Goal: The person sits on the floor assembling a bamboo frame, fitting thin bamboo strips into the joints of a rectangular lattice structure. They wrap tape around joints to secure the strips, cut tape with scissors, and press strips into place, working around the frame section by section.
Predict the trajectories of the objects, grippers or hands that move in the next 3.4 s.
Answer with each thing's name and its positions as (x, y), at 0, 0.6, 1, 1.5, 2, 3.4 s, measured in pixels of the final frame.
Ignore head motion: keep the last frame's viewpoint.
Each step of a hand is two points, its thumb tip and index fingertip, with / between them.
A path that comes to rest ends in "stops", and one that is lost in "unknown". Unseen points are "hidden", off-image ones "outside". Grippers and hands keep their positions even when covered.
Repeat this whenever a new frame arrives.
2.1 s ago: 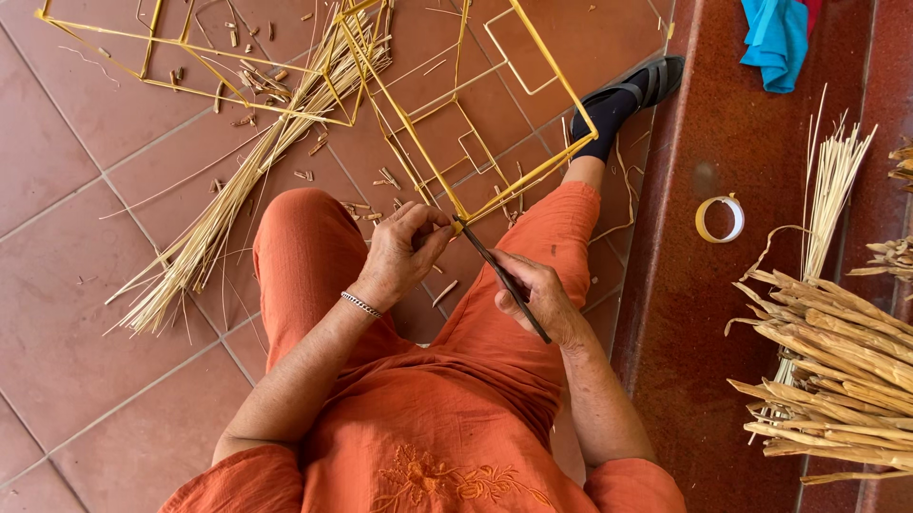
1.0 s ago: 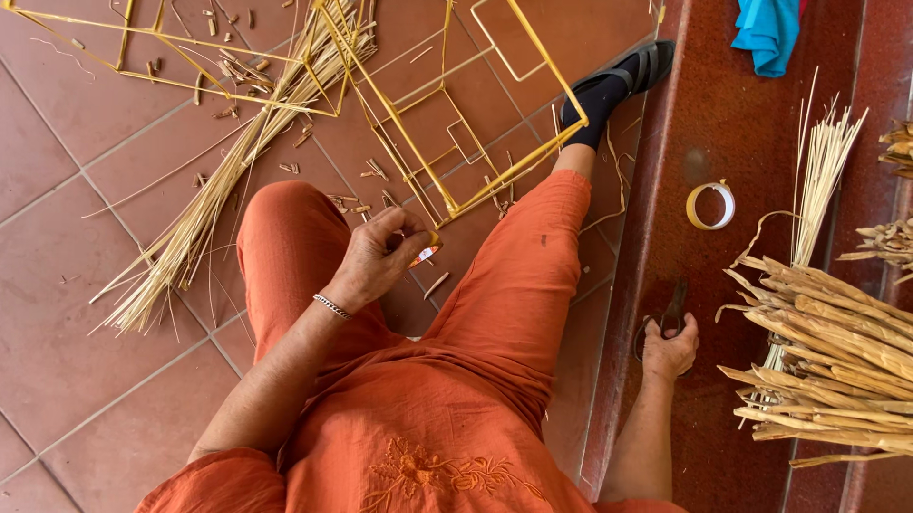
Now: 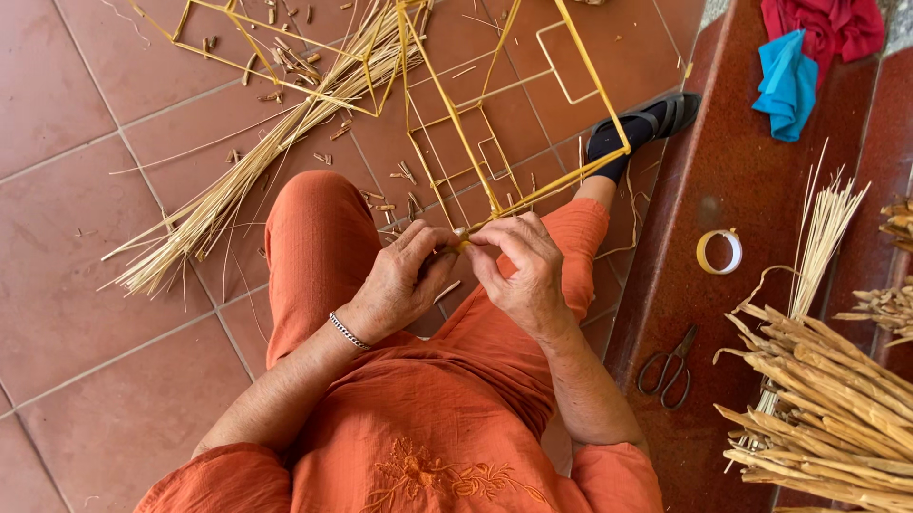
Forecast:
yellow tape roll with orange printed core: (454, 239) (434, 193) (403, 145) (410, 144) (415, 135) (393, 153)
yellow rectangular box frame: (506, 107) (501, 97) (501, 97) (494, 99) stops
left hand: (452, 258)/(454, 240) (400, 231)/(412, 205) (428, 137)/(408, 110) (457, 114)/(429, 109) (453, 113)/(430, 108) (460, 115)/(459, 108)
right hand: (471, 245)/(476, 236) (484, 159)/(494, 161) (536, 90)/(546, 91) (548, 71)/(555, 76) (553, 71)/(557, 76) (544, 112)/(553, 68)

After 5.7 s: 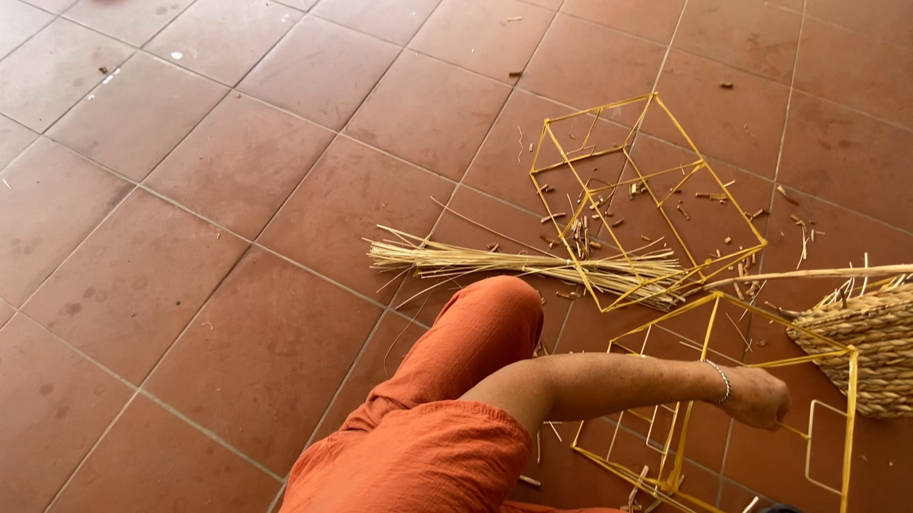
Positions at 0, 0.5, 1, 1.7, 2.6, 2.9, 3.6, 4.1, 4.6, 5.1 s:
black metal scissors: hidden outside (703, 499) (699, 470) (704, 447) (712, 444) outside outside outside outside
yellow tape roll with orange printed core: hidden (656, 380) (659, 382) (656, 377) hidden hidden hidden hidden (658, 447) (672, 361)
yellow rectangular box frame: (720, 413) (726, 409) (737, 411) (735, 410) (732, 408) (732, 408) (723, 402) (715, 425) (725, 465) (670, 400)
left hand: (785, 436)/(781, 430) (703, 358)/(721, 334) (655, 373)/(665, 365) (669, 383)/(665, 379) (675, 382)/(666, 379) (675, 383)/(666, 381) (610, 413)/(611, 411) (594, 479)/(598, 475) (677, 431)/(675, 427) (705, 337)/(698, 336)

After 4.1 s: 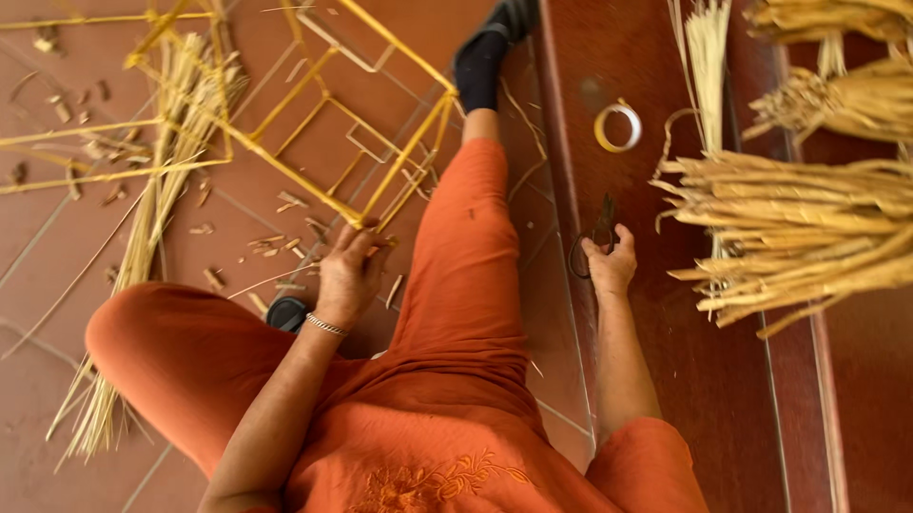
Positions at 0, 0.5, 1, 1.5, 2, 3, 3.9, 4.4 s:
black metal scissors: (596, 237) (632, 256) (629, 267) stops
yellow tape roll with orange printed core: hidden (343, 194) (256, 138) (275, 125) (340, 198) (368, 171) (329, 171) (282, 198)
yellow rectangular box frame: (342, 114) (365, 136) (319, 144) (339, 151) (335, 146) (351, 154) stops
left hand: (387, 246)/(384, 241) (328, 169)/(323, 170) (222, 90)/(223, 96) (243, 83)/(241, 87) (334, 184)/(340, 172) (355, 187)/(360, 182) (326, 147)/(320, 140) (309, 184)/(279, 187)
right hand: (585, 236)/(618, 220) (607, 251)/(623, 246) (415, 237)/(417, 216) (448, 224)/(440, 219) (426, 198)/(432, 177) (416, 138)/(422, 139) (412, 127)/(425, 119) (413, 127)/(421, 125)

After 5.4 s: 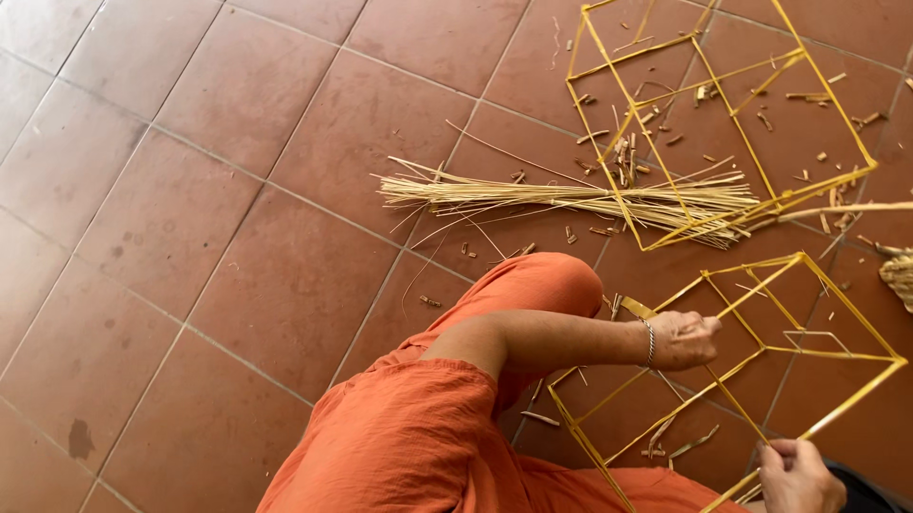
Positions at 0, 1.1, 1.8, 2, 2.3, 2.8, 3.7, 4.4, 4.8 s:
yellow tape roll with orange printed core: (633, 311) (628, 310) (590, 301) (586, 294) (586, 291) (589, 292) (618, 334) (644, 316) (717, 348)
yellow rectangular box frame: (720, 392) (710, 376) (677, 384) (672, 376) (671, 362) (671, 359) (686, 379) (694, 381) (681, 334)
left hand: (688, 349)/(683, 348) (672, 361)/(689, 360) (631, 338)/(645, 335) (640, 343)/(642, 330) (642, 339)/(642, 323) (645, 331)/(645, 325) (647, 338)/(658, 308) (651, 328)/(642, 311) (704, 337)/(693, 332)
right hand: (763, 441)/(779, 444) (865, 370)/(836, 371) (753, 426)/(738, 418) (704, 448)/(686, 448) (643, 487)/(634, 497) (643, 499)/(654, 508) (724, 417)/(719, 410) (654, 326)/(668, 339) (742, 373)/(738, 379)

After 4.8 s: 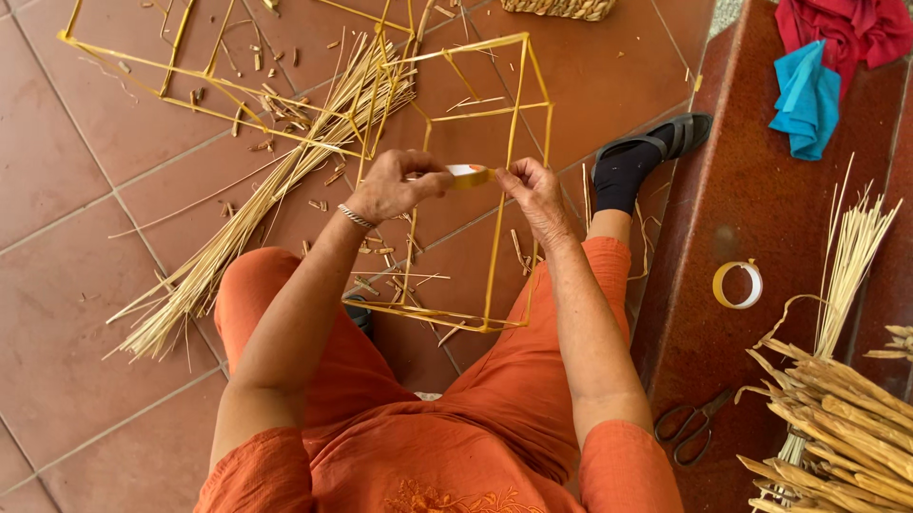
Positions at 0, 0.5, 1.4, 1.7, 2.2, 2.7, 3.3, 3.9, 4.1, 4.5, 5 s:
yellow tape roll with orange printed core: (462, 175) (480, 210) (361, 208) (324, 207) (333, 205) (336, 204) (335, 209) (344, 218) (347, 226) (385, 213) (392, 209)
yellow rectangular box frame: (449, 185) (460, 201) (466, 204) (464, 204) (462, 203) (464, 202) (462, 207) (470, 207) stops
left hand: (444, 180)/(443, 180) (501, 202)/(491, 197) (390, 205)/(368, 198) (392, 206)/(370, 196) (397, 207)/(392, 199) (394, 208)/(398, 201) (398, 207)/(397, 199) (408, 208)/(402, 197) (404, 208)/(403, 186) (398, 224)/(380, 177) (387, 207)/(374, 217)
right hand: (497, 169)/(502, 173) (521, 195)/(524, 196) (529, 202)/(534, 204) (529, 205)/(537, 204) (524, 213)/(532, 214) (513, 205)/(513, 205) (426, 201)/(427, 209) (531, 212)/(536, 218) (521, 217)/(529, 204) (405, 210)/(404, 196) (413, 188)/(421, 191)

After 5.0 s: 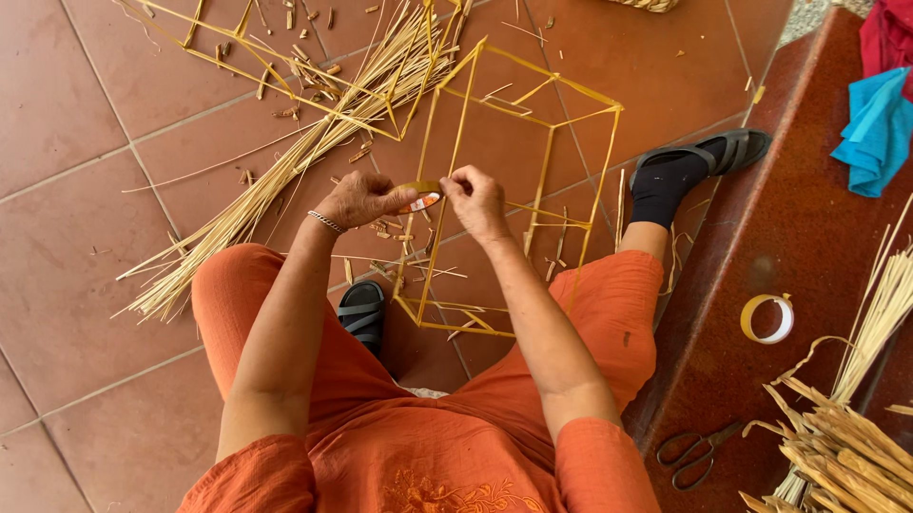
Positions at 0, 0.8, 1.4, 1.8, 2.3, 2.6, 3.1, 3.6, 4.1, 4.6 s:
yellow tape roll with orange printed core: (418, 197) (521, 212) hidden hidden hidden (399, 150) (386, 204) (385, 217) (390, 223) (392, 223)
yellow rectangular box frame: (502, 200) (507, 203) (507, 202) (507, 200) (509, 201) (506, 199) (502, 219) (500, 230) stops
left hand: (414, 196)/(398, 203) (536, 210)/(529, 200) (456, 183)/(430, 156) (458, 179)/(427, 153) (460, 180)/(458, 175) (462, 172)/(460, 168) (463, 211)/(450, 201) (455, 223)/(444, 216) (455, 225)/(449, 220) (453, 229)/(454, 221)
right hand: (442, 177)/(450, 181) (554, 223)/(554, 228) (556, 230)/(555, 231) (556, 229)/(556, 231) (548, 232)/(556, 229) (557, 220)/(557, 227) (554, 221)/(569, 205) (578, 103)/(596, 75) (584, 97)/(587, 97) (589, 93)/(581, 105)

